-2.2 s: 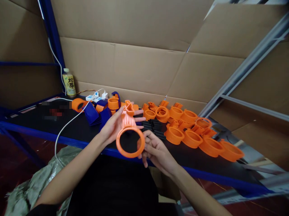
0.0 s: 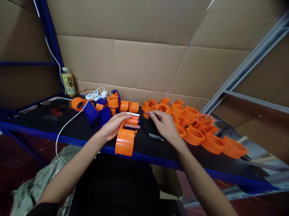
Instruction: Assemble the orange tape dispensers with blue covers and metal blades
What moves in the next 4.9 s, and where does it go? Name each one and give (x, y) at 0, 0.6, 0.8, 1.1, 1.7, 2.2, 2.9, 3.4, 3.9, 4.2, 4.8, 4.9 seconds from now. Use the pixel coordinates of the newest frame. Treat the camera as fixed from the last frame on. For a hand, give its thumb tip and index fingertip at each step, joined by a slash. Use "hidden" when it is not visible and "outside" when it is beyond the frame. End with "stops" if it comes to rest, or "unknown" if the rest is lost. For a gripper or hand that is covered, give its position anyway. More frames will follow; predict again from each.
orange tape dispenser frame: (126, 136) (114, 132) (116, 133) (122, 135) (130, 137) (116, 128) (119, 131) (125, 134) (127, 137) (124, 138) (128, 145) (131, 145)
metal blade: (133, 114) (124, 109) (126, 111) (129, 113) (129, 112) (120, 103) (121, 106) (125, 109) (128, 112) (129, 113) (132, 113) (133, 112)
black roller: hidden hidden hidden (145, 120) (129, 115) (120, 106) (122, 109) (127, 112) (130, 114) (131, 116) stops
small blue end cap: hidden hidden hidden hidden hidden hidden (136, 121) (136, 114) (136, 115) (136, 118) (139, 119) (142, 117)
left hand: (133, 115)/(135, 115) (123, 110)/(127, 110) (125, 110)/(129, 112) (129, 111)/(130, 114) (132, 114)/(130, 114) (119, 103)/(120, 105) (126, 108)/(127, 108) (130, 111)/(130, 109) (132, 113)/(133, 111) (133, 114)/(135, 112) (137, 123)/(137, 114) (134, 121)/(137, 113)
right hand: (149, 113)/(145, 115) (151, 130)/(149, 128) (150, 129)/(148, 128) (146, 122)/(145, 118) (137, 122)/(130, 118) (139, 124)/(135, 121) (142, 122)/(138, 120) (140, 118)/(137, 114) (137, 121)/(134, 113) (138, 123)/(137, 112) (143, 126)/(139, 116) (143, 126)/(138, 114)

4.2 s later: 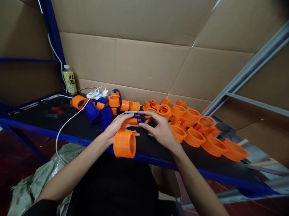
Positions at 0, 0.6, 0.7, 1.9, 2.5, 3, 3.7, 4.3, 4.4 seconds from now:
orange tape dispenser frame: (125, 138) (131, 145) (135, 145) (87, 114) (113, 111) (119, 121) (131, 120) (136, 124) (137, 125)
metal blade: (131, 112) (134, 112) (135, 111) (83, 83) hidden hidden (112, 102) (120, 109) (120, 110)
black roller: (132, 115) (134, 116) (135, 115) (84, 87) hidden hidden hidden hidden hidden
small blue end cap: (137, 118) (143, 119) (146, 117) (94, 92) hidden hidden (118, 112) (124, 117) (125, 119)
blue cover plate: (106, 118) (106, 118) (106, 118) (110, 117) (129, 101) (127, 111) (140, 113) (141, 117) (142, 119)
left hand: (134, 114)/(137, 112) (139, 123)/(139, 114) (136, 121)/(139, 113) (74, 80)/(94, 86) (100, 89)/(109, 90) (112, 98)/(114, 93) (120, 104)/(122, 98) (135, 121)/(128, 104) (138, 124)/(130, 105)
right hand: (140, 123)/(138, 111) (144, 127)/(140, 115) (145, 126)/(140, 113) (112, 109)/(113, 103) (134, 101)/(131, 98) (129, 119)/(124, 103) (140, 118)/(138, 102) (142, 125)/(140, 110) (143, 127)/(142, 112)

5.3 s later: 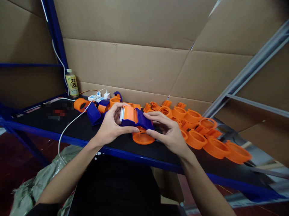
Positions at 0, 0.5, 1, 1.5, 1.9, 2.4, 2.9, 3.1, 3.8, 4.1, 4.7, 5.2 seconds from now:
orange tape dispenser frame: (139, 129) (140, 130) (135, 131) (131, 112) (134, 97) (130, 100) stops
orange tape dispenser frame: (150, 113) (150, 113) (150, 113) (150, 113) (150, 113) (150, 113) (147, 112) (147, 111) (129, 119) (125, 129) hidden (134, 147)
metal blade: (122, 114) (122, 117) (127, 127) hidden hidden hidden hidden hidden hidden hidden hidden hidden
small blue end cap: (128, 124) (128, 127) (128, 143) (114, 105) (125, 95) (123, 99) stops
blue cover plate: (144, 121) (146, 123) (147, 139) (131, 103) (133, 94) hidden hidden hidden hidden hidden hidden hidden
metal blade: hidden hidden hidden hidden hidden hidden hidden hidden hidden hidden (154, 137) (146, 127)
left hand: (141, 130)/(129, 108) (142, 134)/(132, 110) (138, 152)/(139, 120) (121, 103)/(117, 102) (113, 100)/(118, 98) (122, 105)/(127, 107) (123, 107)/(128, 109) (123, 107)/(127, 109) (126, 106)/(129, 103) (130, 110)/(128, 107) (138, 118)/(134, 115) (145, 129)/(140, 124)
right hand: (145, 130)/(144, 115) (147, 131)/(147, 116) (148, 130)/(151, 128) (135, 122)/(136, 99) (136, 100)/(136, 92) (146, 104)/(146, 102) (149, 118)/(148, 108) (149, 116)/(146, 105) (141, 136)/(134, 108) (156, 134)/(152, 131) (159, 137)/(157, 138) (152, 129)/(150, 129)

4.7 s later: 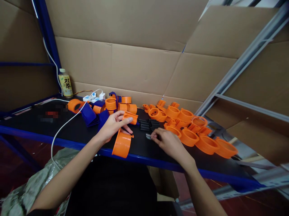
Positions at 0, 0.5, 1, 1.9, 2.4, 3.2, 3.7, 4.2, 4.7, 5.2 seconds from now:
orange tape dispenser frame: hidden (127, 148) (130, 148) (129, 144) (129, 144) (132, 147) (131, 144) hidden (112, 127) (111, 129)
metal blade: (149, 136) (142, 127) (136, 124) (135, 121) (135, 122) (137, 122) (135, 119) (133, 116) (111, 103) (113, 105)
black roller: hidden hidden hidden hidden (156, 125) (142, 127) (137, 123) (133, 120) (112, 106) (114, 108)
left hand: (133, 118)/(130, 116) (140, 129)/(136, 124) (139, 128)/(137, 125) (135, 123)/(135, 121) (136, 124)/(135, 122) (139, 127)/(137, 123) (139, 125)/(135, 121) (136, 121)/(132, 118) (111, 102)/(115, 104) (114, 104)/(116, 107)
right hand: (154, 136)/(153, 137) (147, 129)/(145, 129) (142, 123)/(140, 121) (160, 135)/(157, 133) (159, 126)/(156, 124) (145, 129)/(144, 127) (141, 124)/(141, 122) (139, 127)/(134, 122) (132, 124)/(127, 121) (134, 135)/(123, 133)

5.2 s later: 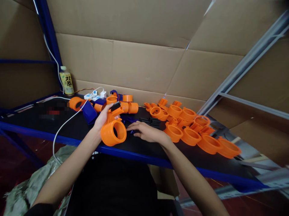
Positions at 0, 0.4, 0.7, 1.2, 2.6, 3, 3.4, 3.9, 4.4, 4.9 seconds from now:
orange tape dispenser frame: (113, 127) (115, 126) (121, 136) (121, 134) (126, 136) (120, 125) (119, 106) (99, 112) (107, 115) (120, 116)
metal blade: (115, 103) (117, 103) (127, 112) (126, 112) (126, 106) hidden hidden hidden hidden hidden
black roller: (116, 106) (117, 106) (128, 115) (128, 114) (128, 109) hidden hidden hidden hidden hidden
small blue end cap: (131, 130) (132, 129) (137, 117) (135, 119) (136, 117) (120, 105) (101, 94) (83, 94) (96, 97) (107, 102)
blue cover plate: (106, 119) (106, 119) (106, 119) (106, 119) (106, 119) (106, 119) (106, 119) (116, 121) (117, 106) (124, 103)
left hand: (116, 102)/(118, 105) (117, 103)/(119, 105) (131, 114)/(130, 113) (131, 113)/(128, 113) (126, 112)/(130, 111) (116, 101)/(116, 104) (94, 88)/(112, 90) (77, 81)/(99, 86) (92, 87)/(108, 92) (112, 97)/(111, 97)
right hand: (135, 134)/(125, 131) (133, 134)/(126, 125) (136, 121)/(137, 110) (135, 123)/(133, 113) (141, 116)/(135, 110) (129, 122)/(120, 116) (125, 103)/(115, 111) (109, 111)/(112, 110) (119, 105)/(118, 97) (129, 104)/(127, 103)

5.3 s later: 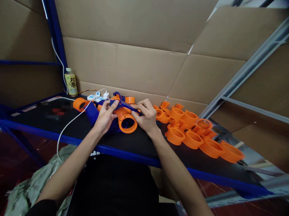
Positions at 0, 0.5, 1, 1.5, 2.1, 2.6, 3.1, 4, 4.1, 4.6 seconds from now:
orange tape dispenser frame: (125, 118) (125, 118) (123, 118) (123, 118) (127, 115) (148, 105) (143, 113) stops
orange tape dispenser frame: (158, 113) (158, 113) (158, 113) (158, 113) (158, 113) (158, 113) (156, 115) (123, 122) (123, 125) (126, 129)
small blue end cap: (113, 104) (112, 103) (114, 107) (116, 115) (111, 104) (141, 97) hidden hidden hidden hidden
blue cover plate: (129, 107) (128, 107) (129, 113) (130, 117) (125, 106) (148, 98) (141, 106) stops
left hand: (117, 101)/(115, 100) (117, 101)/(114, 100) (123, 108)/(116, 100) (125, 120)/(121, 100) (119, 102)/(114, 103) (118, 103)/(120, 99) (121, 105)/(126, 105) (128, 107)/(130, 105) (129, 109)/(129, 109) (130, 110)/(129, 113)
right hand: (133, 108)/(131, 107) (132, 109)/(130, 108) (128, 111)/(128, 109) (129, 111)/(133, 111) (124, 128)/(128, 106) (144, 105)/(150, 102) (145, 107)/(147, 106) (139, 125)/(133, 123) (144, 131)/(141, 129) (154, 138)/(152, 137)

